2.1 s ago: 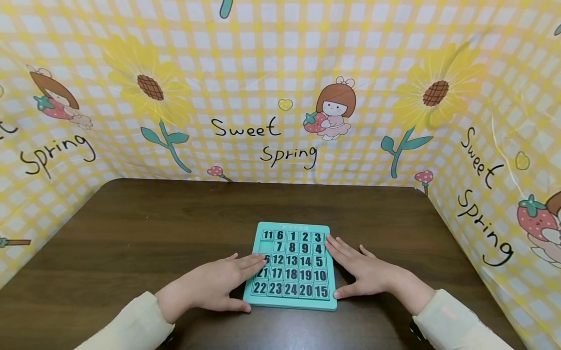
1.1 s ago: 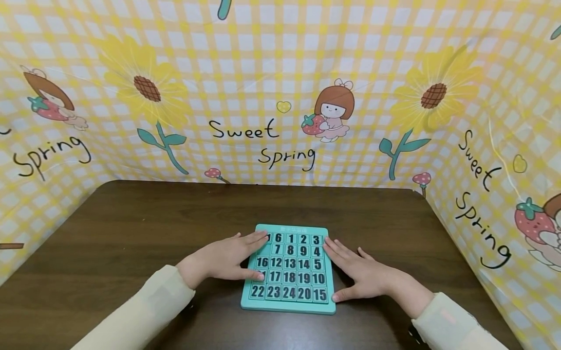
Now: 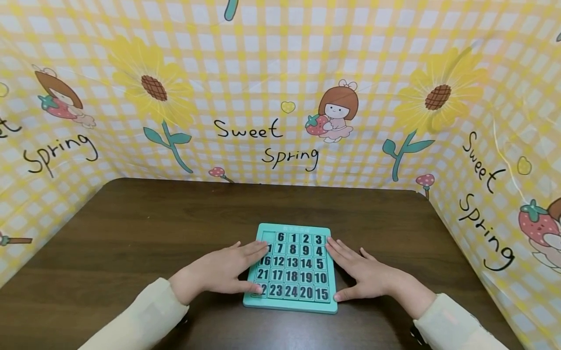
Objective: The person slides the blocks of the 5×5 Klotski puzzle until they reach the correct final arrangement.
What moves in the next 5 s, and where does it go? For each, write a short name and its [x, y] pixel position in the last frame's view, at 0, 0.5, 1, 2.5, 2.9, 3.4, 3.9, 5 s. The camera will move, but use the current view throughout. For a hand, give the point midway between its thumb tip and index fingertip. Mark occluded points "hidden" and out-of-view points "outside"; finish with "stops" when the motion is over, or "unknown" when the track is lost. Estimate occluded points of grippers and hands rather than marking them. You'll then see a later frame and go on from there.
teal tile number 6: [280, 237] [280, 237] hidden [268, 236] stops
teal tile number 1: [294, 238] [294, 238] [294, 238] hidden [282, 236] stops
left hand: [258, 266] [270, 258] unknown

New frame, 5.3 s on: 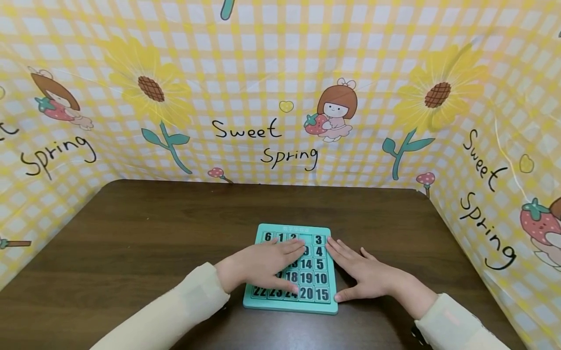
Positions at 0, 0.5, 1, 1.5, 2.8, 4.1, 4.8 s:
teal tile number 3: [318, 240] [318, 240] [307, 239] stops
teal tile number 4: [319, 252] [319, 252] [319, 252] [319, 252] [319, 239] stops
teal tile number 5: [320, 264] [320, 264] [320, 264] [320, 264] [320, 264] [320, 253] [319, 251]
left hand: [294, 266] [311, 263] [301, 262] [303, 279] stops

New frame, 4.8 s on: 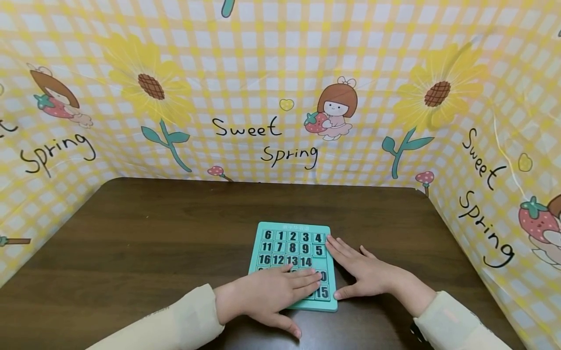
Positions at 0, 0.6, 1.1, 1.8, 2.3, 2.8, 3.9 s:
teal tile number 15: [322, 292] [322, 292] [322, 292] [322, 291] [321, 278] stops

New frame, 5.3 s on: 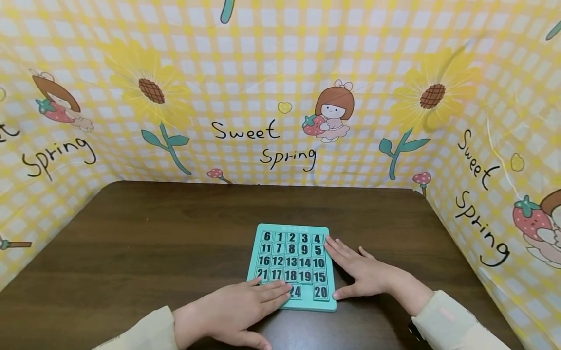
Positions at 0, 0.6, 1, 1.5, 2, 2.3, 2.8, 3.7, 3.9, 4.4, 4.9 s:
teal tile number 24: [294, 292] [304, 292] stops
teal tile number 23: hidden hidden [274, 290] [277, 290] [289, 290] stops
teal tile number 22: hidden hidden hidden hidden hidden hidden [260, 290] [275, 289] stops
left hand: [273, 316] [284, 314] [263, 309] [261, 312] [272, 313] [269, 311] [246, 307] [258, 305] [253, 294] [249, 292] [247, 302]

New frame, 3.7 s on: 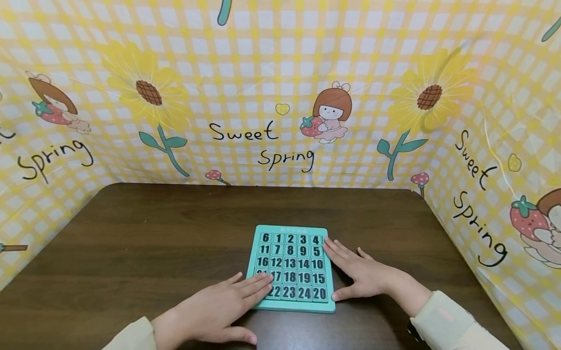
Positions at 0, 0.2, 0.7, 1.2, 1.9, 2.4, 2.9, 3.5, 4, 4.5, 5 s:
teal tile number 21: [261, 275] [260, 276] [260, 277] [259, 285] [258, 291] stops
teal tile number 16: [262, 262] [262, 262] [262, 262] [262, 262] [262, 262] [262, 262] [262, 270] [261, 276] stops
left hand: [257, 307] [252, 296] [248, 294] [245, 304] [247, 295] [250, 283] [250, 290] [247, 295] [250, 274] [249, 280] unknown

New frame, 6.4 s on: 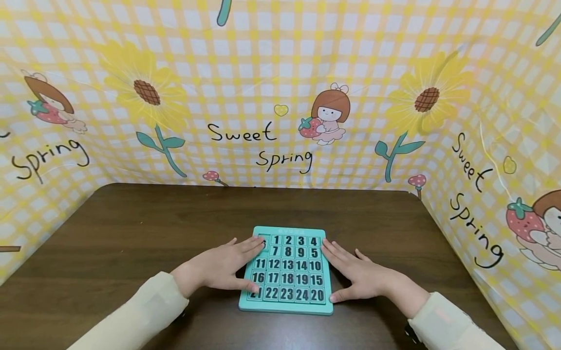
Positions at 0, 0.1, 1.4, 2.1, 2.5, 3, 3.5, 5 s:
teal tile number 1: [276, 239] [276, 239] [275, 239] [263, 239] [261, 241] hidden hidden hidden
left hand: [254, 264] [253, 267] [270, 258] [258, 258] [257, 261] unknown

